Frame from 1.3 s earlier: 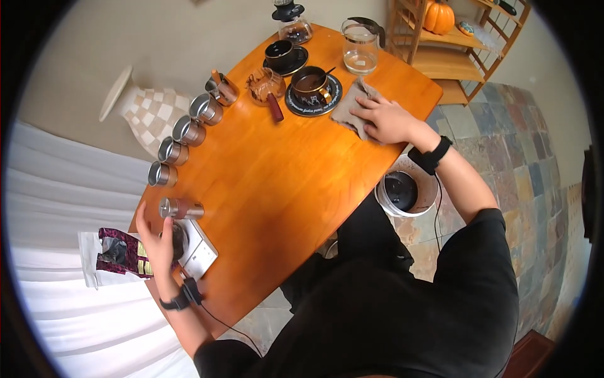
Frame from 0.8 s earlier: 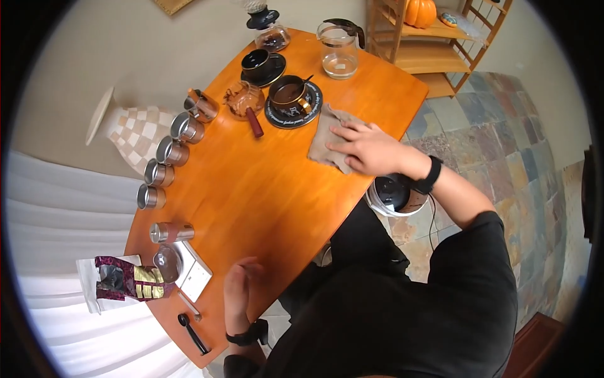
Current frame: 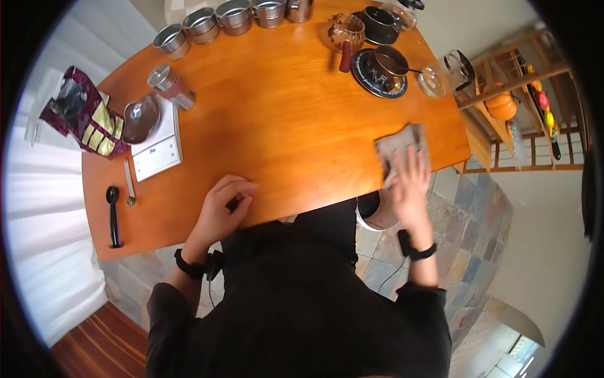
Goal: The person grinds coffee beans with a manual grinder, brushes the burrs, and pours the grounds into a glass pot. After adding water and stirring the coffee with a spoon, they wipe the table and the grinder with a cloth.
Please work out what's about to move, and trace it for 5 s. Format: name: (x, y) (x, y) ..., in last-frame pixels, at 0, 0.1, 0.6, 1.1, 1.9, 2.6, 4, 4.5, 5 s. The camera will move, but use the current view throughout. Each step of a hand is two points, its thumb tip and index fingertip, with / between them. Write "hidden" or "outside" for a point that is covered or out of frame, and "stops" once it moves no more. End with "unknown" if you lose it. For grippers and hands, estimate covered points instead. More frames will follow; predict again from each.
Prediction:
gray-brown cleaning cloth: (402, 153) (365, 163) (215, 195) (241, 79) (170, 217) (154, 231) (311, 116) (292, 200) (284, 167)
left hand: (247, 197)/(253, 188) (243, 195)/(247, 185) (196, 217)/(198, 209) (192, 223)/(193, 218) (198, 227)/(186, 203) (181, 232)/(160, 208) (326, 159)/(345, 122) (293, 199)/(307, 195) (266, 182)/(277, 150)
right hand: (397, 178)/(397, 152) (362, 194)/(359, 166) (237, 230)/(216, 205) (248, 97)/(234, 78) (206, 229)/(195, 220) (280, 197)/(270, 191) (283, 214)/(294, 218) (330, 200)/(329, 165) (302, 179)/(292, 178)

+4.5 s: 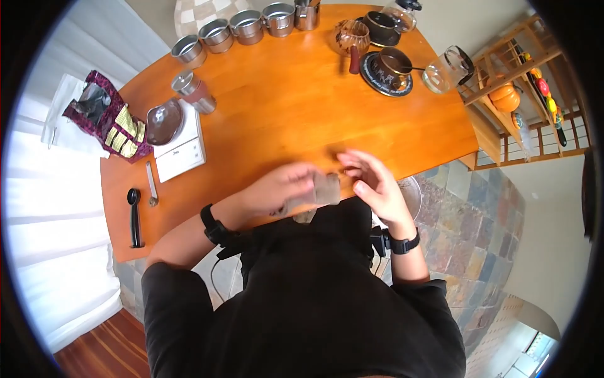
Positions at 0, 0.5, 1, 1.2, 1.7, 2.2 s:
gray-brown cleaning cloth: (313, 192) (306, 160) (321, 171) (342, 184) (309, 171) (303, 184)
left hand: (315, 190)/(327, 187) (290, 172)/(299, 143) (287, 204)/(291, 197) (291, 192)/(291, 159) (291, 185)/(284, 145) (284, 184)/(286, 162)
right hand: (350, 189)/(346, 158) (322, 171)/(312, 171) (346, 172)/(339, 162) (343, 178)/(339, 167) (355, 154)/(344, 134) (329, 181)/(329, 138)

